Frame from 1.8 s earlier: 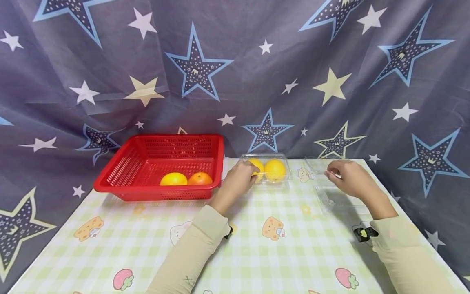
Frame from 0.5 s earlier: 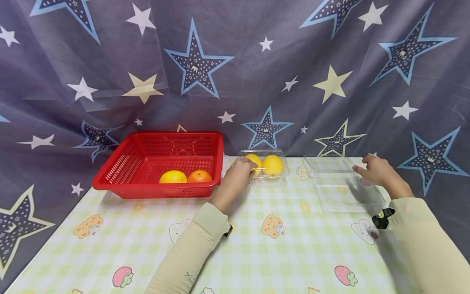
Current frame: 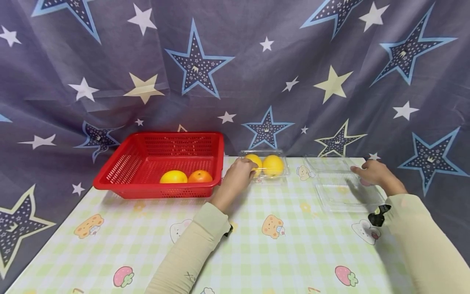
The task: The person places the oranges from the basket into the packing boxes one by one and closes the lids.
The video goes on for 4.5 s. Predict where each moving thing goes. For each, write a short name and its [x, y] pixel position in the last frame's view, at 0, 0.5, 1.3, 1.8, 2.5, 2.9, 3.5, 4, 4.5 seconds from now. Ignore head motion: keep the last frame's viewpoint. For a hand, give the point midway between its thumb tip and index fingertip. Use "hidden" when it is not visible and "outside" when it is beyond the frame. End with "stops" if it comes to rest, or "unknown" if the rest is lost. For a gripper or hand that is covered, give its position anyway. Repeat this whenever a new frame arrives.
clear plastic clamshell box: [344, 186] [344, 186] [344, 186] [343, 179] [343, 177] [340, 176] [336, 173] [326, 173] [315, 175]
right hand: [350, 170] [348, 173] [346, 172] [348, 171] [350, 170] [348, 169] [343, 165] [336, 163] [323, 168]

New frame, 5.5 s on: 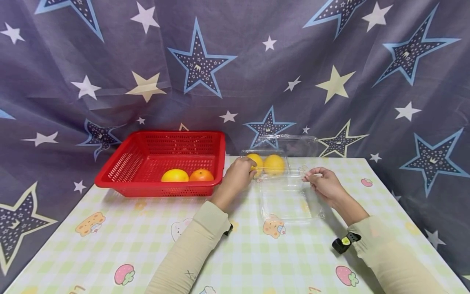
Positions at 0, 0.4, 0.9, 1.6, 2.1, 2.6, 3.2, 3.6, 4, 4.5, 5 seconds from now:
reddish orange: [201, 176] [201, 176] [201, 176] [201, 176] [201, 176] [201, 176] [205, 174] [207, 173] [207, 169] [206, 159] [212, 151]
left hand: [250, 169] [250, 168] [242, 169] [226, 160] [206, 168] [204, 174] [201, 175] [204, 177] [205, 173] [206, 163] [212, 155]

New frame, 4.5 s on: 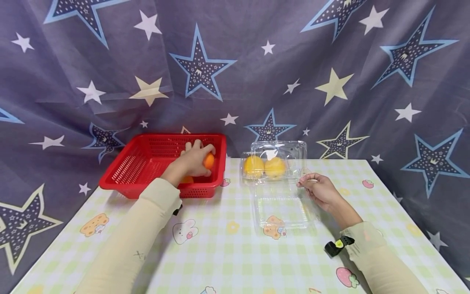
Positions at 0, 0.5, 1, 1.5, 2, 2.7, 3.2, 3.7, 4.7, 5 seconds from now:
reddish orange: [207, 161] [213, 153] [233, 155] [255, 173] [272, 191] [276, 205] stops
left hand: [207, 165] [213, 157] [235, 162] [255, 178] [270, 196] [277, 211] [276, 211] [269, 202] [211, 168] [196, 168]

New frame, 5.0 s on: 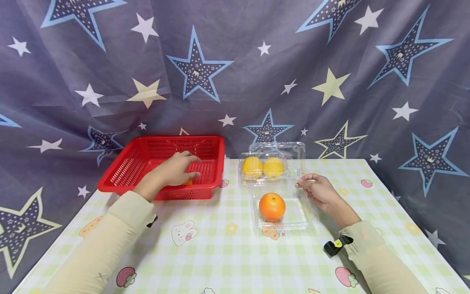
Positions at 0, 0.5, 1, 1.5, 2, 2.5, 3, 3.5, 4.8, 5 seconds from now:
yellow orange: [187, 182] [187, 182] [186, 176] [186, 175] [184, 171] [185, 167] [194, 163] [206, 161] [273, 174] [283, 181]
left hand: [195, 169] [185, 174] [186, 179] [187, 179] [185, 175] [186, 170] [195, 166] [208, 163] [274, 180] [284, 186]

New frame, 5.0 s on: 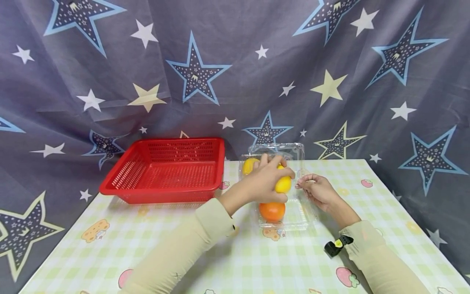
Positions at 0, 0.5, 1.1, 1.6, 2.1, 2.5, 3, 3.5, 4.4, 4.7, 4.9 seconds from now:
yellow orange: [281, 182] [297, 198] [299, 208] [298, 209] [296, 208] stops
left hand: [283, 187] [298, 204] [299, 211] [298, 213] [300, 205] [285, 185] [266, 150] [253, 146] [252, 152] [253, 157] [253, 163]
right hand: [293, 180] [294, 182] [294, 184] [293, 182] [293, 182] [293, 181] [292, 181] [292, 181] [296, 174] [301, 160] [302, 160]

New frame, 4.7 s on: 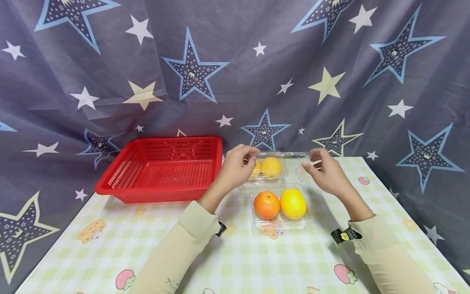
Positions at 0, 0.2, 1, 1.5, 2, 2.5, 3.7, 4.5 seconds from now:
clear plastic clamshell box: [281, 191] [281, 194] [281, 201] stops
left hand: [251, 156] [251, 161] [253, 188] [251, 202] [250, 213] [249, 219] stops
right hand: [299, 159] [300, 158] [306, 187] [306, 203] [304, 216] [303, 220] [303, 221] [300, 217]

